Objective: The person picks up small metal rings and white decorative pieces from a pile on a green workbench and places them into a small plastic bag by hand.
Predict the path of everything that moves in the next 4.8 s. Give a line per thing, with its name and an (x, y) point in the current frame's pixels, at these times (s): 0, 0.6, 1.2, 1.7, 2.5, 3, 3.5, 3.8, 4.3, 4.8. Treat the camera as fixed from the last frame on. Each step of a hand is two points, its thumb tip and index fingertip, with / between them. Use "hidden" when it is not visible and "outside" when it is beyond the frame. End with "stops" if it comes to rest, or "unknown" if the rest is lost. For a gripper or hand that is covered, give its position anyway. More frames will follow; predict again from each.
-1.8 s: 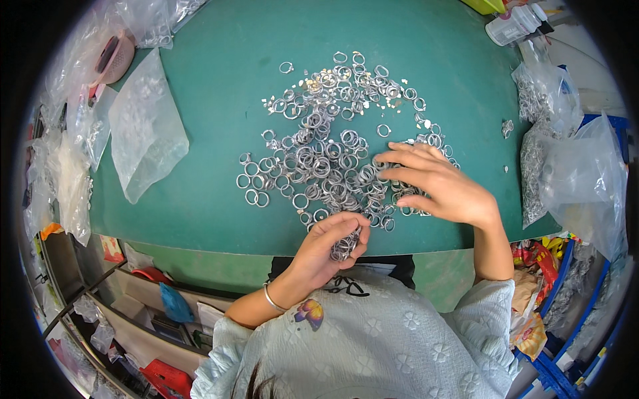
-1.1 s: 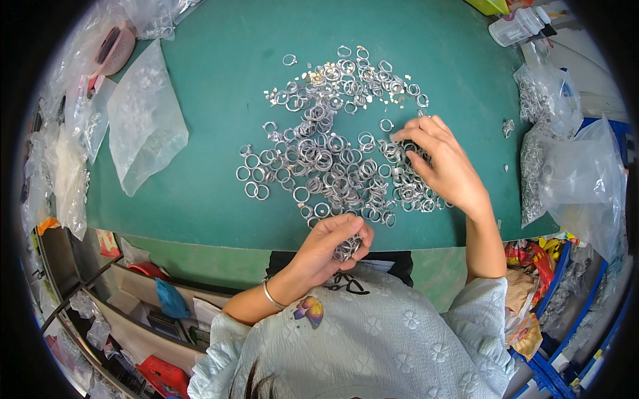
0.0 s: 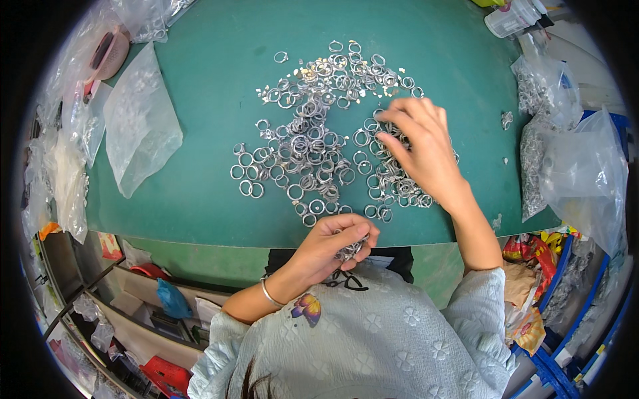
handful of silver rings: (350, 248) (351, 245) (360, 240) (360, 236) (363, 224) (361, 219) (360, 200) (374, 196) (378, 188) (401, 182)
left hand: (365, 223)/(372, 235) (368, 227)/(376, 228) (361, 219)/(380, 221) (365, 214)/(380, 214) (360, 191)/(381, 194) (363, 202)/(380, 197) (360, 191)/(373, 170) (385, 205)/(389, 168) (386, 211)/(406, 191) (345, 219)/(371, 220)
right hand: (385, 138)/(388, 125) (380, 136)/(381, 130) (382, 172)/(392, 167) (400, 173)/(409, 168) (399, 180)/(398, 167) (388, 152)/(382, 138) (404, 179)/(381, 154) (401, 182)/(389, 140) (393, 160)/(367, 136) (422, 151)/(404, 149)

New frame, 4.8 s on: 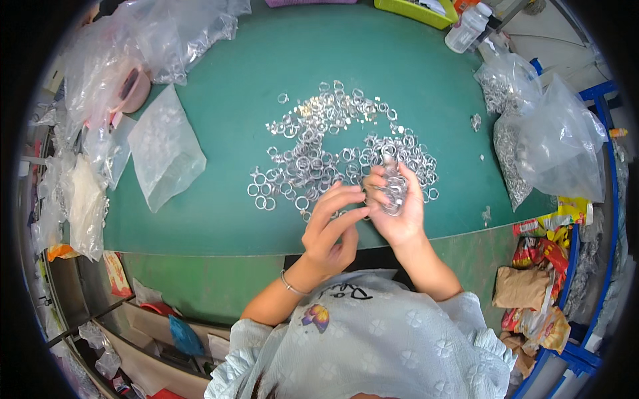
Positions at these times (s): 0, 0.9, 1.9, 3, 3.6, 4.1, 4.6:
handful of silver rings: (392, 190) (446, 166) (455, 208) (380, 194) (369, 200) (343, 205) (335, 213)
small clear plastic bag: (113, 150) (113, 150) (138, 128) (237, 169) (265, 162) (263, 179) (257, 178)
left hand: (347, 216)/(367, 210) outside (131, 156)/(131, 167) (163, 175)/(168, 179) (283, 214)/(280, 195) (288, 211)/(275, 214) (287, 212)/(280, 210)
right hand: (406, 162)/(391, 162) (449, 148)/(442, 145) (460, 187)/(455, 185) (372, 177)/(364, 183) (364, 182)/(353, 183) (328, 187)/(310, 188) (316, 196)/(300, 199)

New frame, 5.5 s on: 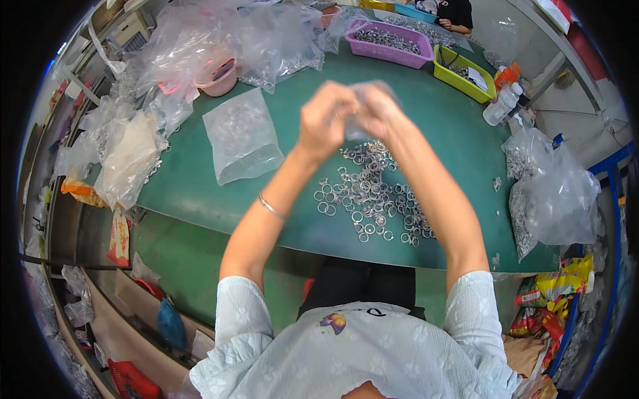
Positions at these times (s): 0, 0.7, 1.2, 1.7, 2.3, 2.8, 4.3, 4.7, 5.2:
handful of silver rings: (363, 112) (328, 115) (307, 117) stops
small clear plastic bag: (367, 110) (326, 124) (318, 134) stops
pile of silver rings and white pieces: (374, 192) (369, 199) (382, 184) (388, 183) (392, 177) (393, 179) (397, 186) (402, 185) (405, 184)
left hand: (349, 107)/(349, 108) (325, 125)/(322, 120) (380, 228)/(381, 199) (359, 202)/(367, 181) (367, 211)/(379, 191) (370, 226)/(380, 205) (386, 232)/(396, 219) (392, 224)/(399, 219) (403, 224)/(407, 214)
right hand: (344, 92)/(339, 92) (367, 171)/(361, 155) (398, 212)/(390, 199) (418, 215)/(419, 194) (427, 210)/(428, 191) (405, 240)/(401, 213) (430, 225)/(434, 222) (437, 225)/(437, 224) (429, 217)/(433, 199)

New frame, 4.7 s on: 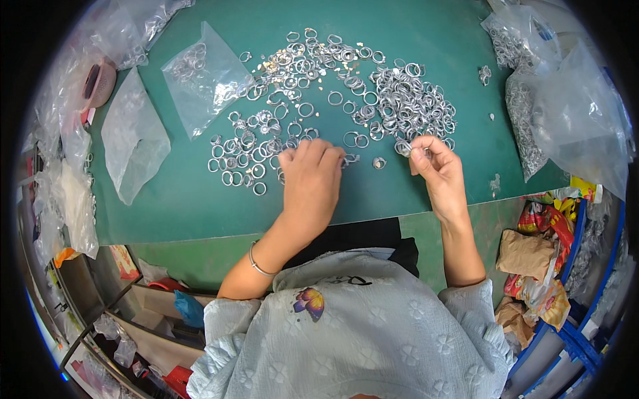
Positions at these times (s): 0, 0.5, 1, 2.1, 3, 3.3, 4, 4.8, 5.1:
small clear plastic bag: (205, 80) (205, 80) (205, 80) (205, 80) (205, 80) (205, 80) (204, 74) (190, 67) (196, 64)
pile of silver rings and white pieces: (332, 110) (335, 108) (329, 107) (330, 105) (323, 119) (317, 126) (319, 125) (310, 134) (319, 131)
left hand: (337, 164)/(343, 156) (351, 163)/(353, 147) (351, 186)/(369, 157) (312, 82)/(326, 72) (261, 79)/(268, 67) (256, 80)/(263, 64) (246, 108)/(229, 80) (211, 71)/(208, 69) (213, 67)/(211, 65)
right hand: (406, 155)/(406, 152) (389, 145)/(391, 117) (375, 178)/(372, 131) (347, 66)/(348, 39) (328, 113)/(309, 99) (351, 130)/(339, 122) (282, 64)/(270, 50) (287, 124)/(269, 109) (251, 99)/(243, 82)

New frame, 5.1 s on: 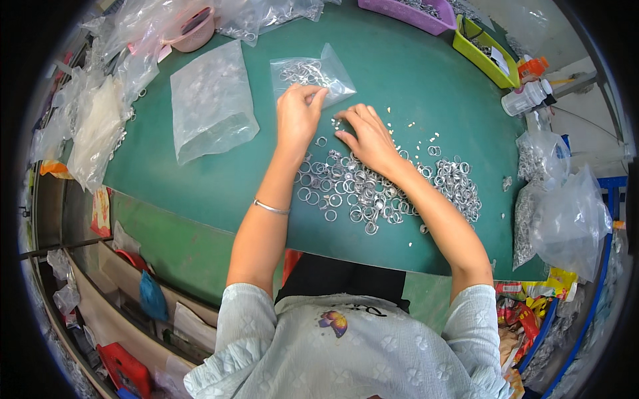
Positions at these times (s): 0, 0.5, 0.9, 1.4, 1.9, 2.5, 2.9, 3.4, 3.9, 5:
small clear plastic bag: (312, 80) (309, 80) (308, 95) stops
pile of silver rings and white pieces: (384, 188) (388, 183) (390, 183) (388, 186) (386, 190) (392, 193) (396, 193) (395, 193) (391, 188) (391, 188)
small bunch of silver rings: hidden hidden hidden hidden hidden hidden hidden hidden (445, 219) (430, 227)
left hand: (324, 92)/(321, 88) (322, 97)/(321, 97) (347, 97)/(347, 87) (403, 172)/(413, 157) (396, 182)/(408, 171) (412, 169)/(424, 163) (427, 165)/(433, 163) (438, 182)/(444, 173) (450, 207)/(456, 216) (434, 225)/(441, 206)
right hand: (340, 136)/(340, 118) (328, 182)/(325, 150) (374, 209)/(374, 182) (428, 235)/(425, 216) (417, 244)/(416, 217) (473, 178)/(475, 165) (476, 178)/(475, 170) (457, 197)/(462, 192) (472, 194)/(470, 190) (468, 228)/(471, 220)

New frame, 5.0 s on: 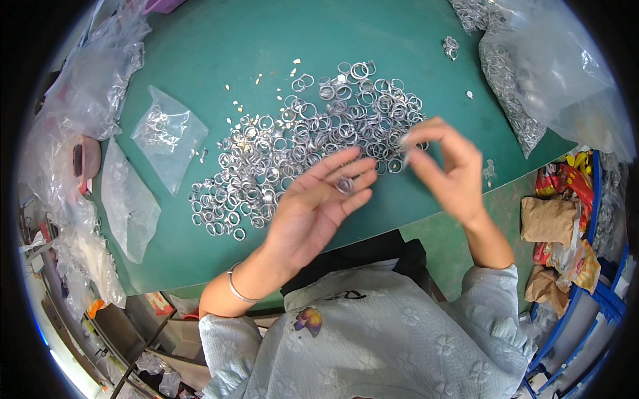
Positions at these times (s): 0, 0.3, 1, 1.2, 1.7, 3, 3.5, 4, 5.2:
small bunch of silver rings: (344, 186) (355, 215) (359, 216) (363, 217) (395, 221) (394, 225) (353, 211) hidden (353, 213)
left hand: (343, 183)/(353, 144) (365, 197)/(386, 189) (377, 191)/(392, 187) (382, 190)/(396, 185) (404, 196)/(419, 199) (404, 202)/(417, 205) (377, 196)/(384, 190) (355, 179)/(356, 152) (363, 176)/(382, 176)
right hand: (405, 155)/(403, 141) (420, 129)/(419, 114) (438, 122)/(438, 117) (449, 119)/(441, 118) (430, 137)/(434, 120) (410, 160)/(412, 147) (435, 139)/(439, 117) (387, 159)/(383, 142) (389, 186)/(378, 172)

